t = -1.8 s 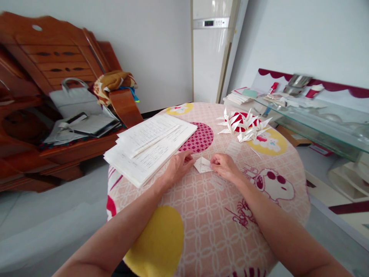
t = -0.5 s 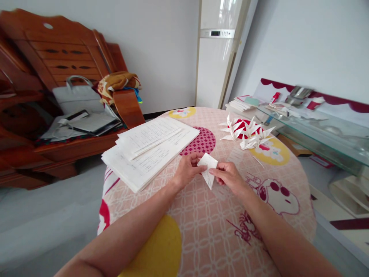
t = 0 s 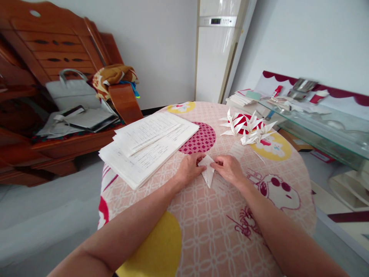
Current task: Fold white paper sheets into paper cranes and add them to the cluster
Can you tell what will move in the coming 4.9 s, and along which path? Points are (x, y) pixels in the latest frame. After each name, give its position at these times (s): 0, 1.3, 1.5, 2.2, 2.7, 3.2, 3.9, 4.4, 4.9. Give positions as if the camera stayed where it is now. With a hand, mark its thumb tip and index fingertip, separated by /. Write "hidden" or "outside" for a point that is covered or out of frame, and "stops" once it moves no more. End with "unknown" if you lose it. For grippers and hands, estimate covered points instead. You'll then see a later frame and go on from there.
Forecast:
white paper being folded: (208, 169) (208, 172) (208, 176) (208, 175) (209, 175) (209, 176) (210, 180) (210, 179) (210, 175)
left hand: (205, 168)/(208, 159) (203, 165)/(203, 167) (202, 168)/(202, 171) (206, 168)/(206, 166) (213, 168)/(209, 160) (213, 163)/(208, 156) (208, 168)/(210, 157) (209, 167)/(209, 156) (207, 168)/(205, 154)
right hand: (212, 164)/(215, 170) (215, 165)/(212, 168) (215, 167)/(212, 170) (217, 168)/(212, 164) (215, 165)/(215, 170) (214, 166)/(220, 176) (213, 169)/(217, 177) (213, 169)/(217, 178) (212, 172)/(208, 167)

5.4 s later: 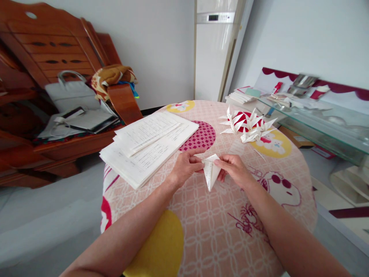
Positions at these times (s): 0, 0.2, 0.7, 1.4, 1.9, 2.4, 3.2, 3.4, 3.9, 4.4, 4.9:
white paper being folded: (211, 170) (212, 170) (212, 168) (212, 169) (211, 170) (211, 170) (212, 170) (214, 167) (215, 169) (218, 172) (218, 175)
left hand: (208, 166)/(206, 151) (208, 167)/(206, 153) (214, 171)/(211, 155) (214, 172)/(212, 155) (214, 174)/(214, 158) (214, 174)/(214, 158) (213, 166)/(210, 154) (214, 167)/(213, 152) (216, 164)/(213, 154) (218, 163)/(211, 160) (213, 170)/(212, 166)
right hand: (214, 161)/(213, 167) (213, 163)/(215, 169) (213, 161)/(216, 168) (215, 160)/(215, 169) (214, 160)/(217, 172) (214, 160)/(218, 172) (215, 159)/(217, 170) (216, 158)/(216, 166) (213, 160)/(211, 167) (211, 163)/(209, 172) (214, 164)/(221, 171)

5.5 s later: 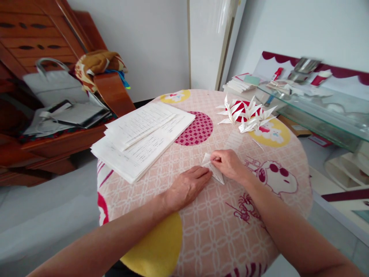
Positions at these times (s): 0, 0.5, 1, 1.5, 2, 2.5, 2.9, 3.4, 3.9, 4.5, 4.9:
left hand: (208, 183)/(213, 176) (209, 188)/(215, 178) (209, 189)/(215, 178) (210, 189)/(215, 177) (210, 189)/(216, 176) (210, 188)/(210, 176) (209, 188)/(206, 173) (208, 189)/(212, 179) (207, 190)/(214, 179) (217, 215)/(223, 185) (205, 170)/(204, 162)

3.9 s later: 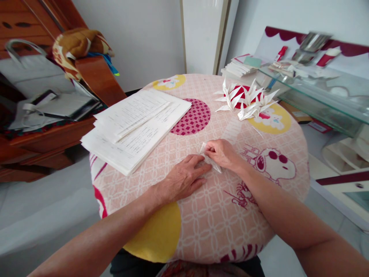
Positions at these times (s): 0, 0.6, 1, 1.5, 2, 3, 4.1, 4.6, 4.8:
white paper being folded: (210, 158) (209, 158) (209, 158) (211, 157) (208, 156) (205, 155) (209, 154) (203, 153) (204, 154)
left hand: (205, 180)/(212, 168) (215, 203)/(221, 174) (203, 160)/(201, 152) (203, 156)/(202, 150) (208, 151)/(202, 148) (205, 145)/(198, 142) (208, 146)/(203, 140) (200, 141)/(199, 133) (200, 141)/(199, 133)
right hand: (208, 152)/(206, 156) (207, 152)/(207, 155) (207, 151)/(208, 152) (213, 151)/(215, 151) (209, 146)/(215, 146) (210, 145)/(206, 143) (216, 144)/(211, 144) (213, 148)/(204, 150) (213, 147)/(205, 152)

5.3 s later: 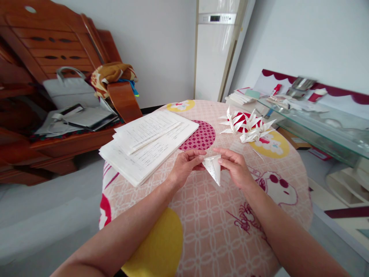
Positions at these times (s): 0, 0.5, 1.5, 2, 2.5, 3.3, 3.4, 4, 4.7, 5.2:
white paper being folded: (213, 167) (211, 166) (210, 155) (211, 155) (208, 158) (213, 156) (211, 157) (206, 157) stops
left hand: (207, 157)/(206, 155) (207, 160)/(207, 158) (206, 159)/(205, 154) (212, 164)/(207, 151) (210, 169)/(204, 150) (210, 169)/(209, 155) (211, 168)/(211, 157) (208, 166)/(206, 156) (207, 168)/(207, 159) (206, 168)/(207, 159)
right hand: (217, 160)/(213, 150) (214, 161)/(211, 149) (212, 163)/(210, 166) (211, 161)/(212, 170) (209, 165)/(211, 175) (213, 163)/(214, 172) (212, 164)/(213, 172) (218, 159)/(217, 164) (214, 162)/(213, 153) (216, 158)/(212, 157)

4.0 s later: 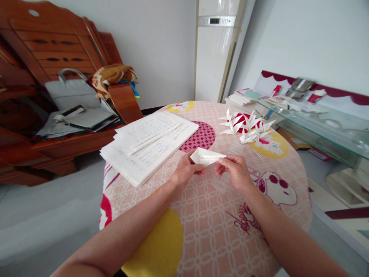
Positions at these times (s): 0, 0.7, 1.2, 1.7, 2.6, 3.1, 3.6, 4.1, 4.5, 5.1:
white paper being folded: (205, 157) (206, 159) (206, 159) (207, 160) (207, 159) (214, 157) (214, 155) (211, 157) (211, 155) (210, 162)
left hand: (208, 167)/(205, 156) (207, 169)/(207, 159) (206, 168)/(206, 160) (207, 165)/(205, 164) (208, 163)/(208, 161) (209, 145)/(208, 155) (213, 160)/(211, 149) (211, 163)/(210, 146) (210, 160)/(208, 146) (199, 161)/(203, 154)
right hand: (218, 159)/(217, 165) (213, 162)/(213, 154) (216, 158)/(211, 158) (216, 156)/(213, 162) (212, 160)/(210, 157) (221, 153)/(218, 159) (222, 150)/(218, 155) (218, 152)/(215, 156) (219, 155)/(216, 154) (218, 160)/(217, 160)

